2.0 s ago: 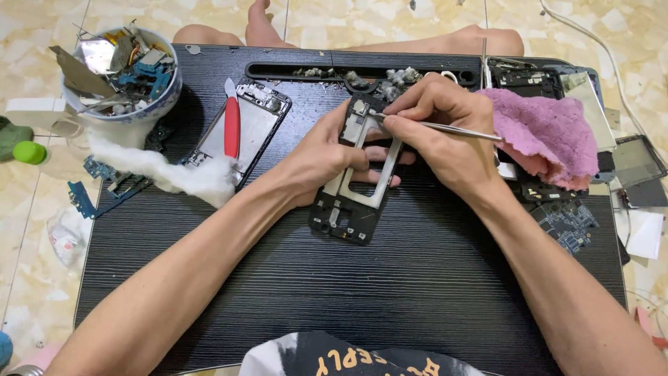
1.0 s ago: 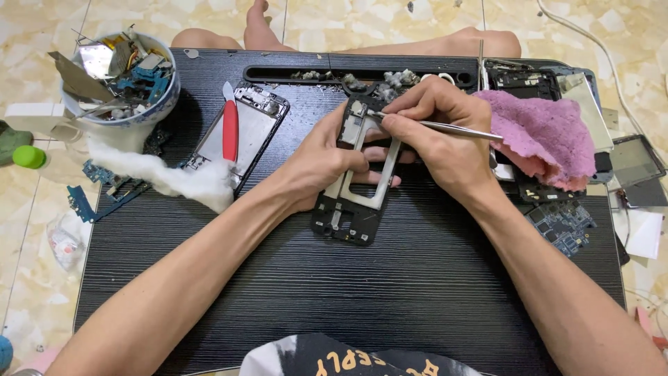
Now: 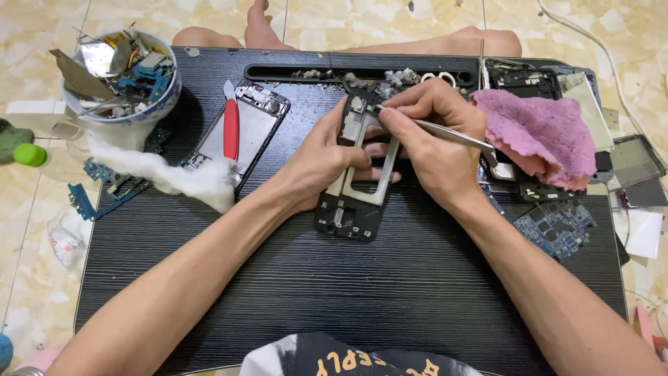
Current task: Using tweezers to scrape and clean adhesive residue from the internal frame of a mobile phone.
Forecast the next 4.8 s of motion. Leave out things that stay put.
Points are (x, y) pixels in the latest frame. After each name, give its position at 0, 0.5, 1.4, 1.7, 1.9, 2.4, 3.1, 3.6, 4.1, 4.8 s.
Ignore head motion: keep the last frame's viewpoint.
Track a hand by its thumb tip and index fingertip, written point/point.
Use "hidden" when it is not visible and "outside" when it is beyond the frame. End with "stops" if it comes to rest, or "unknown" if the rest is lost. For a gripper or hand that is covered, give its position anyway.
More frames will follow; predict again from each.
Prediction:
black phone internal frame: (362, 166) (365, 167) (356, 154) (359, 160) (359, 161) (359, 161) (360, 164) (361, 167) (361, 161) (372, 169)
metal tweezers: (435, 128) (436, 127) (430, 133) (419, 137) (420, 137) (416, 136) (420, 137) (420, 141) (431, 137) (415, 148)
left hand: (363, 165)/(381, 105) (371, 162)/(384, 103) (349, 111)/(370, 73) (368, 122)/(387, 84) (367, 124)/(386, 83) (365, 118)/(388, 85) (366, 120)/(385, 84) (369, 121)/(386, 89) (364, 116)/(381, 80) (352, 98)/(387, 123)
right hand: (388, 114)/(405, 126) (387, 116)/(403, 126) (390, 115)/(408, 99) (379, 122)/(393, 125) (378, 119)/(389, 123) (376, 118)/(389, 127) (378, 117)/(392, 127) (377, 124)/(392, 132) (390, 114)/(406, 118) (375, 123)/(392, 137)

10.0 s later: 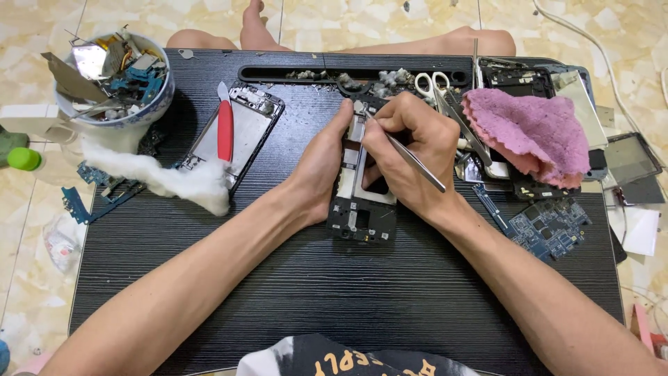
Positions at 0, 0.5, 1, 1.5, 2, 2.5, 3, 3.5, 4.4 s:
black phone internal frame: (367, 172) (369, 172) (370, 172) (370, 171) (370, 171) (372, 169) (357, 168) (363, 164) (315, 95)
metal tweezers: (406, 153) (404, 153) (404, 153) (403, 153) (409, 151) (408, 149) (419, 142) (443, 118) (402, 156)
left hand: (348, 93)/(377, 131) (350, 93)/(378, 131) (349, 98)/(378, 136) (350, 97)/(379, 133) (353, 90)/(380, 129) (354, 88)/(380, 127) (364, 98)/(383, 110) (356, 98)/(407, 126) (314, 98)/(320, 95)
right hand: (378, 118)/(384, 138) (376, 118)/(383, 139) (376, 120)/(385, 140) (368, 127)/(389, 142) (378, 114)/(387, 133) (384, 112)/(389, 128) (384, 104)/(396, 103) (407, 103)/(419, 83) (366, 134)/(379, 117)

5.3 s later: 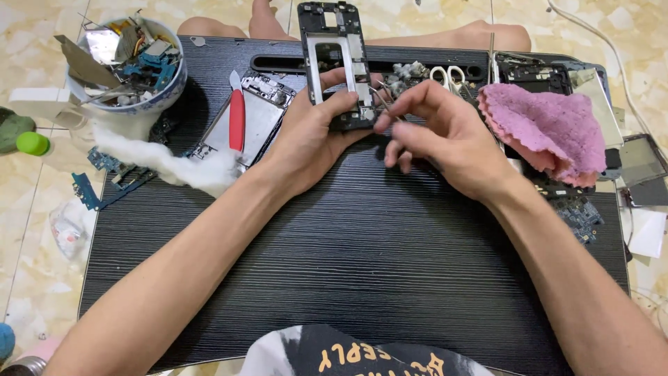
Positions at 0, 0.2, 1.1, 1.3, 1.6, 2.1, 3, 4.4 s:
black phone internal frame: (336, 67) (336, 63) (338, 60) (337, 58) (341, 62) (351, 69) stops
metal tweezers: (392, 111) (405, 111) (425, 107) (425, 106) (429, 103) (431, 107) stops
left hand: (352, 94)/(362, 72) (352, 93)/(357, 62) (349, 89)/(360, 65) (349, 89)/(364, 62) (349, 91)/(362, 66) (364, 99)/(382, 82) (352, 111)/(369, 75) (356, 110)/(372, 83)
right hand: (400, 133)/(394, 109) (403, 116)/(399, 81) (397, 114)/(376, 102) (400, 110)/(377, 99) (398, 111)/(381, 100) (390, 110)/(383, 107) (386, 114)/(376, 113) (387, 112)/(376, 111)

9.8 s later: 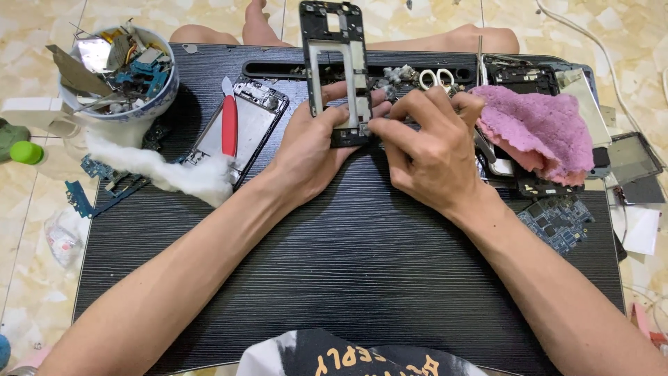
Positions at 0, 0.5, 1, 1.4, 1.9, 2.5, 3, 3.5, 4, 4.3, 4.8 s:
metal tweezers: (415, 123) (415, 120) (416, 119) (417, 114) (419, 116) (419, 121) (418, 120) (417, 118) (415, 118) (422, 106) hidden
left hand: (349, 107)/(358, 84) (350, 107)/(359, 83) (350, 104)/(357, 83) (352, 109)/(362, 81) (350, 106)/(359, 83) (350, 106)/(355, 84) (349, 104)/(355, 82) (350, 105)/(358, 82) (348, 105)/(357, 84) (343, 110)/(357, 83) (309, 71)/(361, 54)
right hand: (383, 120)/(366, 122) (385, 117)/(368, 116) (382, 118)/(368, 119) (378, 109)/(369, 113) (377, 114)/(369, 117) (380, 120)/(368, 122) (378, 120)/(367, 122) (378, 115)/(367, 116) (380, 115)/(366, 115) (383, 108)/(374, 108) (358, 140)/(358, 115)

